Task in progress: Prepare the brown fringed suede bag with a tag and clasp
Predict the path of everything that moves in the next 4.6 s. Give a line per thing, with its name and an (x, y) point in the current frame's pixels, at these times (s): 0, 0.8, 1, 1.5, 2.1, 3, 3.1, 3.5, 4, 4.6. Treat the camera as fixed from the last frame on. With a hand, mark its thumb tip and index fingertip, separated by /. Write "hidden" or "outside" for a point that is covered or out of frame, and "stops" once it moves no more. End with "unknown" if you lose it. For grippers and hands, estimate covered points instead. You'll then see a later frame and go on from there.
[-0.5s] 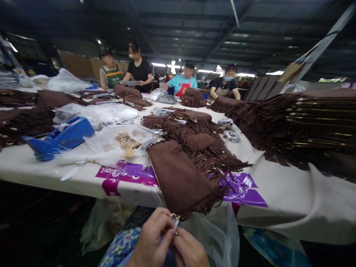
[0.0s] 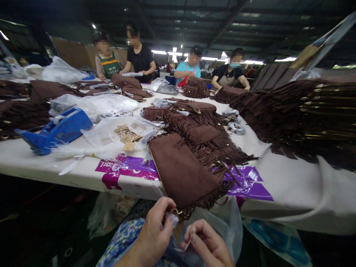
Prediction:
brown fringed suede bag: (181, 174) (186, 175) (186, 175) (185, 173) (185, 173) (186, 165) (184, 162) (182, 165) (183, 164) (186, 163)
kraft paper tag with string: hidden outside outside hidden hidden hidden hidden hidden hidden (210, 212)
left hand: (169, 217)/(175, 216) (172, 220)/(178, 216) (172, 221)/(179, 217) (173, 216)/(179, 221) (173, 214)/(177, 217) (176, 189)/(178, 197) (178, 189)/(179, 196) (181, 203)/(180, 212) (183, 206)/(180, 211) (181, 202)/(181, 204)

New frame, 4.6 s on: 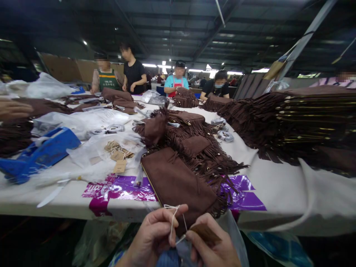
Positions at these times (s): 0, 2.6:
brown fringed suede bag: (178, 184) (194, 161)
left hand: (175, 227)/(175, 228) (84, 183)/(91, 177)
right hand: (184, 231)/(191, 240) (120, 189)/(116, 194)

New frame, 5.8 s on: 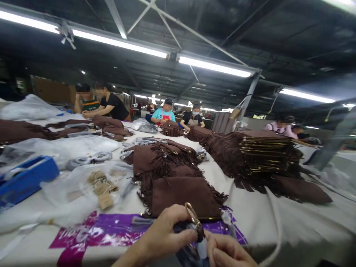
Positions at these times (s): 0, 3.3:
coiled grey-wrapped strap with gold clasp: (192, 248) (225, 263)
left hand: (196, 237)/(198, 233) (198, 205)/(203, 198)
right hand: (213, 253)/outside (208, 205)/(215, 214)

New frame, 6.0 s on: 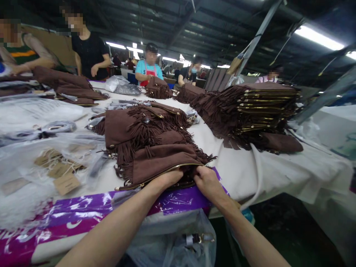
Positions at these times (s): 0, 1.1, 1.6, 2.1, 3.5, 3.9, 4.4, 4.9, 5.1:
coiled grey-wrapped strap with gold clasp: (181, 248) hidden (195, 226) (192, 225) (206, 219) (201, 216) (189, 216) (188, 215) (190, 223)

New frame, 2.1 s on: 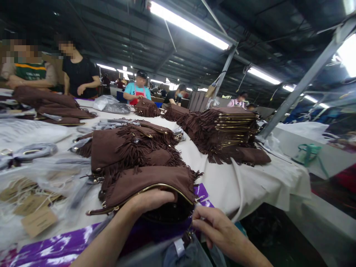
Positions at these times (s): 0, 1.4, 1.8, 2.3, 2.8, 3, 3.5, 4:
coiled grey-wrapped strap with gold clasp: (185, 254) (197, 243) (192, 242) (181, 243) (180, 242) (182, 252) stops
right hand: (193, 221)/(199, 231) (209, 200)/(204, 204) (202, 196)/(198, 201) (190, 197)/(189, 199) (194, 198)/(188, 198) (199, 196)/(195, 195) (190, 201)/(186, 202) (187, 201)/(184, 207)

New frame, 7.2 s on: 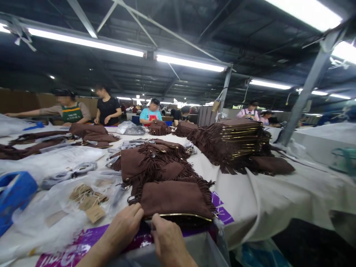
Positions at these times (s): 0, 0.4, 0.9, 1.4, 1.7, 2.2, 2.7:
brown fringed suede bag: (175, 200) (184, 202) (187, 202) (186, 203) (186, 202) stops
left hand: (136, 219)/(140, 223) (155, 216)/(159, 220) (160, 208)/(163, 213) (166, 210)/(169, 213) (167, 210)/(169, 216) (174, 206)/(174, 211) (171, 204)/(173, 208)
right hand: (161, 236)/(153, 232) (172, 223)/(175, 228) (187, 221)/(183, 215) (182, 217)/(180, 218) (184, 209)/(189, 221) (177, 208)/(183, 222) (175, 211)/(177, 215)

